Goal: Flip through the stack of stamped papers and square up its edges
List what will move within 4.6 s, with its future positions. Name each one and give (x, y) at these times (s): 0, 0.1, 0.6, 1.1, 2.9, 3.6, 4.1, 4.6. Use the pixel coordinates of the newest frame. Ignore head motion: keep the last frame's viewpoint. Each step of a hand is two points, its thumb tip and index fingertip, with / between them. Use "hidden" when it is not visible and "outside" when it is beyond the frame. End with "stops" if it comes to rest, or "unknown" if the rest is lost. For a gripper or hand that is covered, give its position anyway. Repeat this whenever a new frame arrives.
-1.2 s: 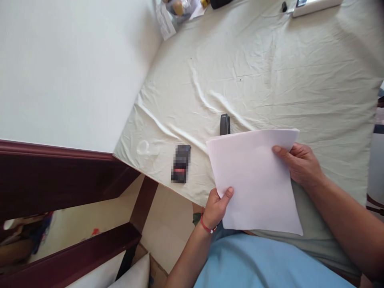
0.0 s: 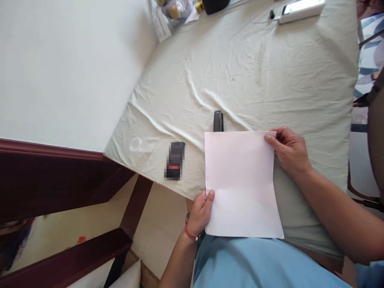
stack of white stamped papers: (242, 184) (240, 185) (238, 180) (236, 184) (234, 181) (243, 179) (235, 174) (236, 185)
right hand: (265, 136)/(266, 137) (264, 136)/(269, 136) (265, 136)/(266, 129) (328, 225)/(315, 224) (326, 229)/(316, 231) (264, 138)/(271, 139) (264, 139)/(270, 138) (309, 218)/(304, 219)

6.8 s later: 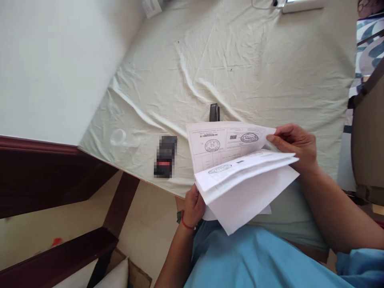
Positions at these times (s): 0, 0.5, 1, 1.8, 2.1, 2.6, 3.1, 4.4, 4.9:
stack of white stamped papers: (235, 171) (228, 170) (245, 190) (233, 172) (231, 172) (230, 170) (232, 185) (243, 175) (240, 179)
right hand: (266, 137)/(272, 136) (264, 144)/(263, 139) (265, 154)/(263, 155) (268, 134)/(270, 128) (271, 137)/(274, 133) (269, 144)/(268, 143) (299, 216)/(294, 215) (263, 147)/(257, 140) (257, 141)/(257, 129)

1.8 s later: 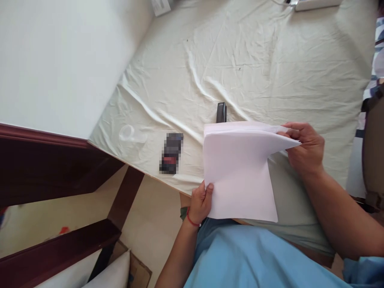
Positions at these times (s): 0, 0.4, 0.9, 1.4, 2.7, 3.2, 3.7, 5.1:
stack of white stamped papers: (239, 171) (238, 171) (237, 169) (239, 184) (250, 174) (247, 178) (250, 187) (245, 180)
right hand: (278, 135)/(280, 129) (281, 138)/(286, 133) (279, 145)/(278, 144) (308, 219)/(303, 217) (273, 148)/(266, 140) (266, 141)/(266, 129) (232, 135)/(226, 132) (239, 127)/(237, 133)

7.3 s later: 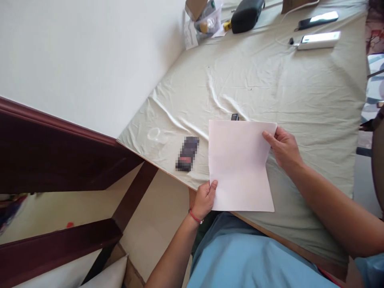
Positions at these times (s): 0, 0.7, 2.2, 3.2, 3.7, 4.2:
left hand: (217, 180)/(223, 187) (217, 175)/(220, 175) (220, 187)/(218, 187) (217, 182)/(220, 182) (217, 182)/(220, 184) (215, 179)/(219, 180)
right hand: (263, 133)/(262, 131) (270, 135)/(269, 134) (292, 174)/(284, 173) (267, 139)/(268, 141) (267, 138)/(270, 134) (269, 137)/(270, 143)

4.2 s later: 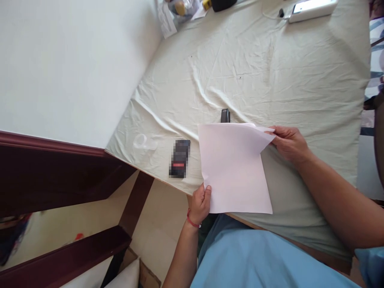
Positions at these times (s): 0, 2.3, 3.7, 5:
stack of white stamped papers: (235, 168) (234, 167) (237, 183) (237, 167)
left hand: (210, 186)/(215, 184) (209, 185)/(214, 184) (214, 192)/(211, 199) (212, 190)/(215, 189)

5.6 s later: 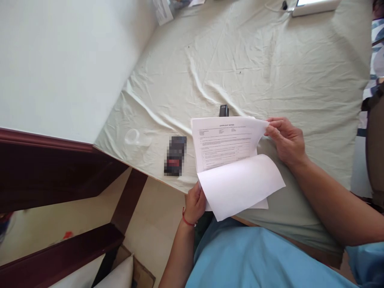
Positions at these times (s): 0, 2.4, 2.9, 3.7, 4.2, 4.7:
stack of white stamped papers: (233, 166) (230, 185) (227, 178) (231, 173) stops

